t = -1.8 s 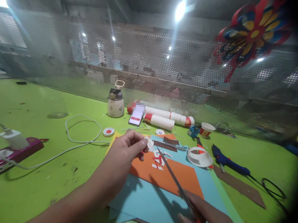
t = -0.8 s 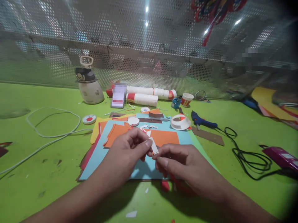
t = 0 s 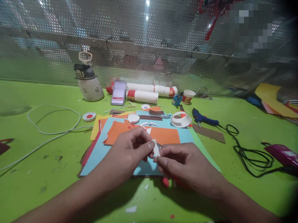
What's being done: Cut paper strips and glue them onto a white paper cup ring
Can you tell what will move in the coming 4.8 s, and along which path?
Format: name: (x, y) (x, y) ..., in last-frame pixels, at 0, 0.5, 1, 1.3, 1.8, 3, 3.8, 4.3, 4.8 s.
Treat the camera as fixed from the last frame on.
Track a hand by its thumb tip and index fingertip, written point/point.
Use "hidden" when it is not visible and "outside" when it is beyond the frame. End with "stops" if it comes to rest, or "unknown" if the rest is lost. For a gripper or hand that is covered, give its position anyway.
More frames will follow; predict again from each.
right hand: (156, 159)/(156, 169) (159, 168)/(160, 170) (156, 160)/(158, 166) (157, 161)/(159, 168) (156, 160)/(159, 167) (161, 170)/(161, 174) (157, 158)/(156, 161) stops

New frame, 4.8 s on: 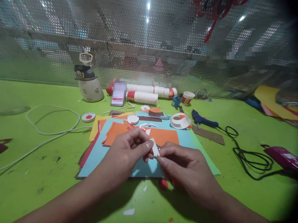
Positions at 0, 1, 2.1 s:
small white fringed paper piece: (155, 148) (156, 148) (151, 143)
left hand: (159, 142)/(151, 148) (157, 143)/(152, 149) (153, 137)/(149, 144)
right hand: (156, 159)/(154, 163) (158, 160)/(156, 165) (162, 162)/(166, 174)

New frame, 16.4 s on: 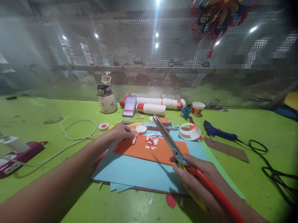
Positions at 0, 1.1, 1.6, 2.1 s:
scissors with red and yellow handles: (177, 155) (183, 153) stops
left hand: (136, 133)/(135, 134) (155, 144)/(154, 143) unknown
right hand: (177, 168)/(170, 165) (180, 162)/(172, 158) (182, 162)/(172, 158) (178, 162)/(172, 161)

